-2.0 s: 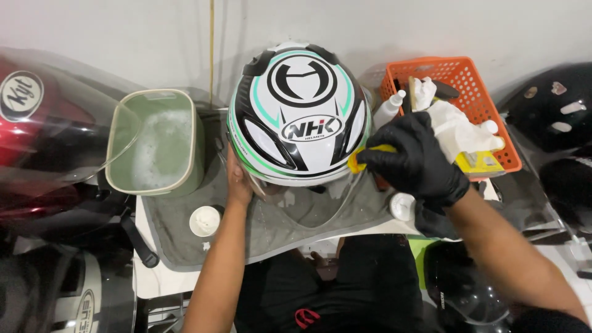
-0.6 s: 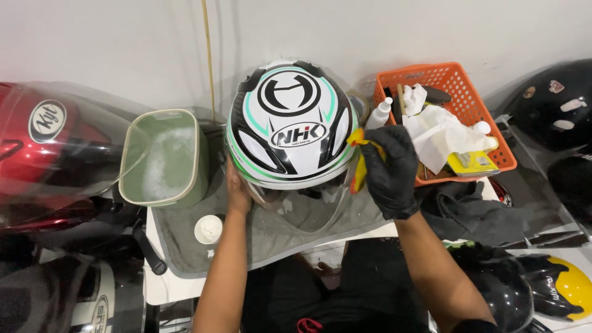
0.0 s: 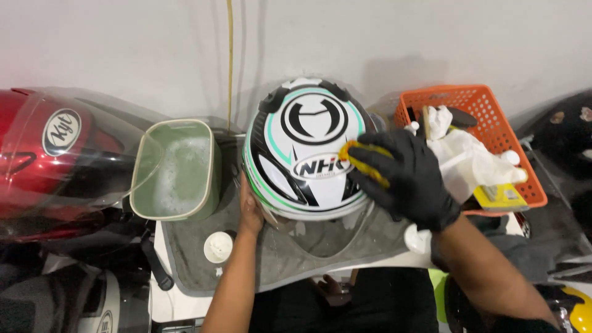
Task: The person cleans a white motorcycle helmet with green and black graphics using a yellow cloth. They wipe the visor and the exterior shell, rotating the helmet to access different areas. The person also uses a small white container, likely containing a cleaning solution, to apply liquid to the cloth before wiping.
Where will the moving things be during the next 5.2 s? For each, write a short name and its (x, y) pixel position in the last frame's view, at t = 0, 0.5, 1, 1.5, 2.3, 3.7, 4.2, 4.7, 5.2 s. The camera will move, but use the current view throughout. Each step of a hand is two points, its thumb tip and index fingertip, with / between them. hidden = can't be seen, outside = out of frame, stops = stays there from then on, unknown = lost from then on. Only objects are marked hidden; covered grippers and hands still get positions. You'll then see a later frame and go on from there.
yellow and orange cloth: (359, 159) (348, 150) (304, 190) (303, 181) (336, 161) (304, 171) (306, 157) (296, 164) (295, 164)
right hand: (357, 170)/(352, 152) (354, 159)/(354, 151) (315, 202)/(307, 197) (314, 183)/(297, 177) (349, 165)/(334, 155) (312, 174)/(314, 175) (319, 157)/(303, 146) (306, 163)/(293, 156) (307, 161)/(292, 156)

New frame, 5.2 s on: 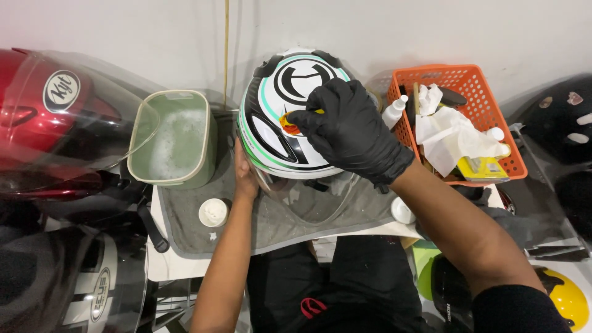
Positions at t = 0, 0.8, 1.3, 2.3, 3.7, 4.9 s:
yellow and orange cloth: (291, 123) (292, 124) (292, 128) (289, 131) (361, 112) hidden
thin clear plastic piece with black tip: (232, 150) (232, 150) (232, 150) hidden hidden (240, 178)
left hand: (245, 167)/(249, 125) (245, 166)/(249, 127) (246, 166)/(247, 132) (247, 168)/(247, 129) (240, 159)/(237, 130) (243, 203)/(237, 180)
right hand: (303, 122)/(289, 115) (303, 119)/(289, 114) (305, 128)/(290, 116) (295, 133)/(285, 121) (365, 126)/(362, 102) unknown

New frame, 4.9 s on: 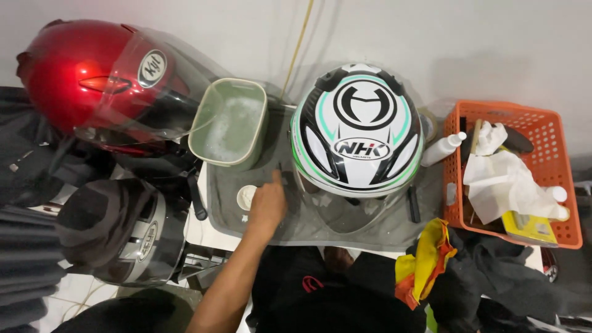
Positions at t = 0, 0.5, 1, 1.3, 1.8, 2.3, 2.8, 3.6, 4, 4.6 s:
yellow and orange cloth: hidden hidden hidden (429, 258) (439, 155) (427, 159) (385, 215) (419, 213) (413, 211) (408, 216)
thin clear plastic piece with black tip: (278, 174) (216, 185) (212, 180) (196, 198) (223, 179) stops
left hand: (276, 197)/(275, 174) (213, 209)/(216, 194) (218, 184)/(217, 170) (200, 209)/(187, 194) (314, 176)/(283, 135) (313, 171)/(281, 129) (297, 127)/(312, 88) (353, 167)/(375, 125) (352, 170)/(376, 133) (341, 166)/(378, 120)

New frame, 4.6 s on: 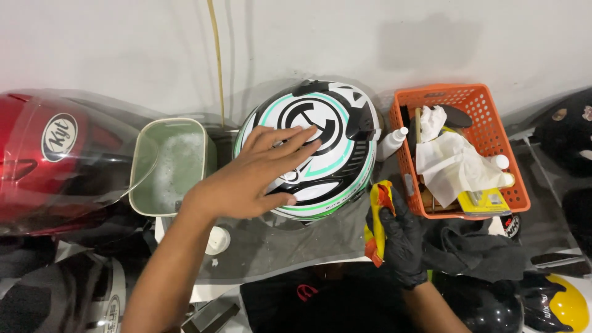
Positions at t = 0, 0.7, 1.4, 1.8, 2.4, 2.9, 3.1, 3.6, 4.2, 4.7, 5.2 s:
yellow and orange cloth: (379, 220) (386, 219) (393, 198) (388, 201) (391, 205) (397, 214) (385, 206) (359, 164) (342, 179) (346, 194) (340, 175)
left hand: (297, 199)/(320, 146) (314, 196)/(321, 143) (332, 189)/(341, 125) (350, 189)/(322, 117) (344, 180)/(312, 122) (342, 180)/(322, 129) (343, 178)/(314, 124) (340, 177)/(325, 126) (340, 177)/(317, 123) (341, 179)/(309, 123) (343, 183)/(309, 124)
right hand: (384, 212)/(388, 187) (393, 207)/(404, 181) (401, 188)/(409, 167) (395, 192)/(401, 172) (400, 194)/(404, 174) (406, 202)/(410, 182) (393, 199)/(395, 178) (367, 190)/(358, 163) (364, 194)/(353, 168) (358, 206)/(349, 186) (361, 192)/(348, 165)

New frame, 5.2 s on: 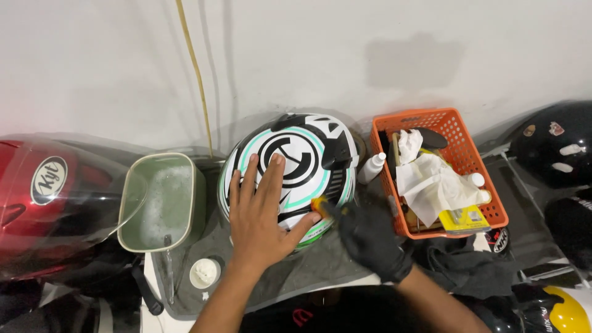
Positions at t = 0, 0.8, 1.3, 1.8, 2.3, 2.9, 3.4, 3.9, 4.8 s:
yellow and orange cloth: (320, 205) (319, 175) (301, 171) (279, 209) (306, 181) (291, 188) (324, 182) (345, 229) (343, 236)
left hand: (319, 215)/(283, 162) (321, 222)/(280, 163) (317, 220)/(278, 162) (314, 216)/(261, 160) (322, 218)/(261, 159) (319, 215)/(265, 159) (321, 215)/(266, 161) (321, 214)/(273, 162) (321, 213)/(274, 163)
right hand: (341, 220)/(327, 195) (333, 211)/(323, 193) (320, 210)/(299, 180) (310, 223)/(302, 203) (336, 196)/(323, 177) (323, 210)/(303, 181) (341, 213)/(321, 185) (350, 223)/(331, 202) (351, 239)/(352, 216)

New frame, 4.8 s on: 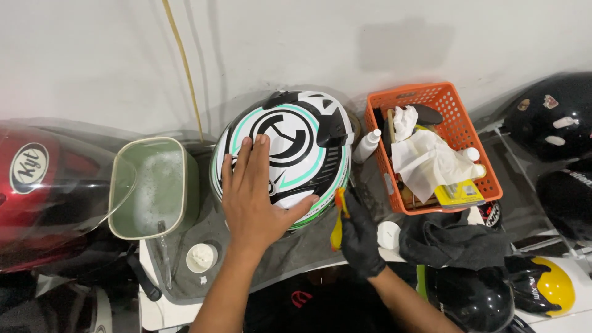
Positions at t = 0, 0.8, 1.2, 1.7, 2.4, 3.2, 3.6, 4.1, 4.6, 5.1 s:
yellow and orange cloth: (339, 216) (343, 182) (347, 209) (353, 199) (336, 190) (320, 212) (321, 202) (319, 198) (339, 164) (335, 163)
left hand: (316, 192)/(265, 141) (316, 192)/(267, 141) (316, 191)/(267, 140) (317, 190)/(268, 139) (315, 192)/(267, 140) (307, 189)/(266, 140) (303, 188)/(265, 141) stops
right hand: (347, 218)/(347, 195) (353, 194)/(346, 169) (354, 212)/(346, 186) (357, 193)/(356, 169) (350, 207)/(338, 183) (335, 228)/(324, 200) (334, 222)/(322, 198) (335, 220)/(327, 193) (347, 193)/(339, 166) (344, 194)/(332, 167)

